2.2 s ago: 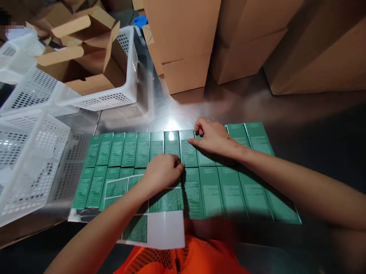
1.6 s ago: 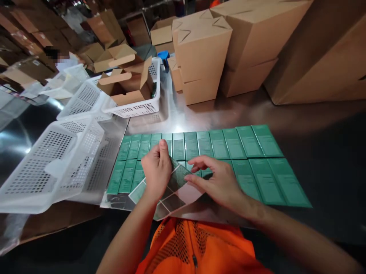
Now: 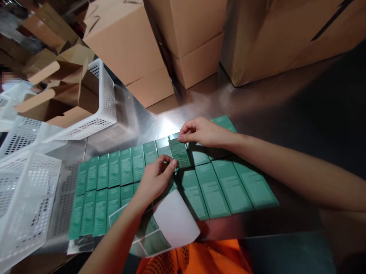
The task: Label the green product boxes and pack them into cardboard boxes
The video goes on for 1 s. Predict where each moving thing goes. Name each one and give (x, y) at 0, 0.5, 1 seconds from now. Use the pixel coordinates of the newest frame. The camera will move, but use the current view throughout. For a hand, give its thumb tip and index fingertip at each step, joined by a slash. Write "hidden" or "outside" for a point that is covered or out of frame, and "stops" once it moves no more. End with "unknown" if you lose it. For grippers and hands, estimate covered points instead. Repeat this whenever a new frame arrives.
white backing sheet of green labels: (157, 223) (165, 215) (163, 213)

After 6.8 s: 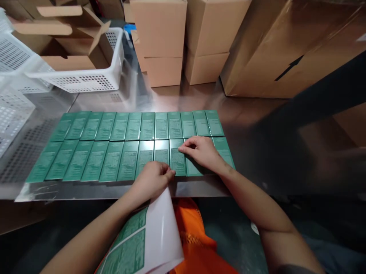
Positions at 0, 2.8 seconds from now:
white backing sheet of green labels: (146, 237) (163, 182)
left hand: (175, 171)/(168, 182) (174, 114)/(169, 126)
right hand: (178, 148)/(181, 150) (225, 140)/(232, 123)

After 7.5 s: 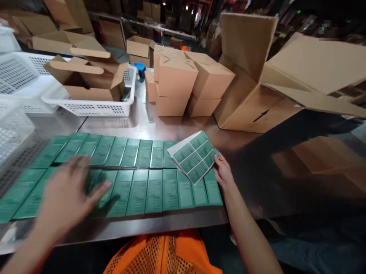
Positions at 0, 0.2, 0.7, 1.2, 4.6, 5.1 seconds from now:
white backing sheet of green labels: (194, 157) (195, 154) (200, 151) (199, 151) hidden hidden
green label sticker: hidden hidden hidden hidden (200, 173) (254, 189)
left hand: (126, 194)/(116, 162) (160, 219)/(165, 192) (151, 222)/(156, 191) (85, 215)/(92, 165) unknown
right hand: (213, 154)/(212, 150) (213, 155)/(212, 150) (214, 152)/(216, 151) (213, 154)/(214, 151) (203, 175)/(204, 174) (266, 184)/(264, 180)

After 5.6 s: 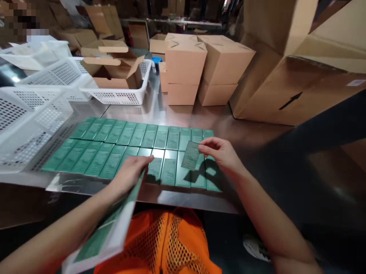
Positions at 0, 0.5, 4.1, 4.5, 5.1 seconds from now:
white backing sheet of green labels: (112, 225) (148, 231) (155, 180) (157, 181) (163, 181)
green label sticker: (191, 156) (185, 167) (186, 172) stops
green label sticker: hidden hidden (196, 135) (188, 138) (186, 142)
left hand: (152, 156)/(143, 171) (181, 174)/(176, 182) (191, 141)/(185, 149) (186, 140)/(181, 149) (183, 145)/(179, 151)
right hand: (198, 148)/(200, 147) (191, 156)/(192, 156) (201, 125)/(202, 129) (191, 129)/(193, 131) (189, 134)/(191, 136)

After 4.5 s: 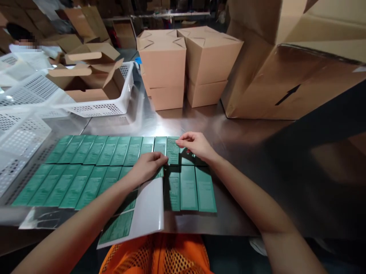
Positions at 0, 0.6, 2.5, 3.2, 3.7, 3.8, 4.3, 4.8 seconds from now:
white backing sheet of green labels: (135, 213) (146, 206) (137, 191) (155, 207) (158, 203) (158, 202) (156, 203) (152, 182)
green label sticker: hidden hidden (184, 185) (189, 152) (187, 154) stops
left hand: (169, 156)/(165, 166) (169, 159)/(165, 167) (147, 143)/(146, 144) (186, 159)/(181, 167) (184, 160)/(180, 167) (184, 160)/(181, 167) (180, 163)/(178, 169) (135, 131)/(141, 133)
right hand: (174, 142)/(178, 142) (176, 144)/(178, 146) (197, 172)/(199, 172) (190, 141)/(193, 142) (189, 143)/(190, 144) (189, 143)/(190, 144) (184, 143)/(193, 136) (165, 209)/(190, 187)

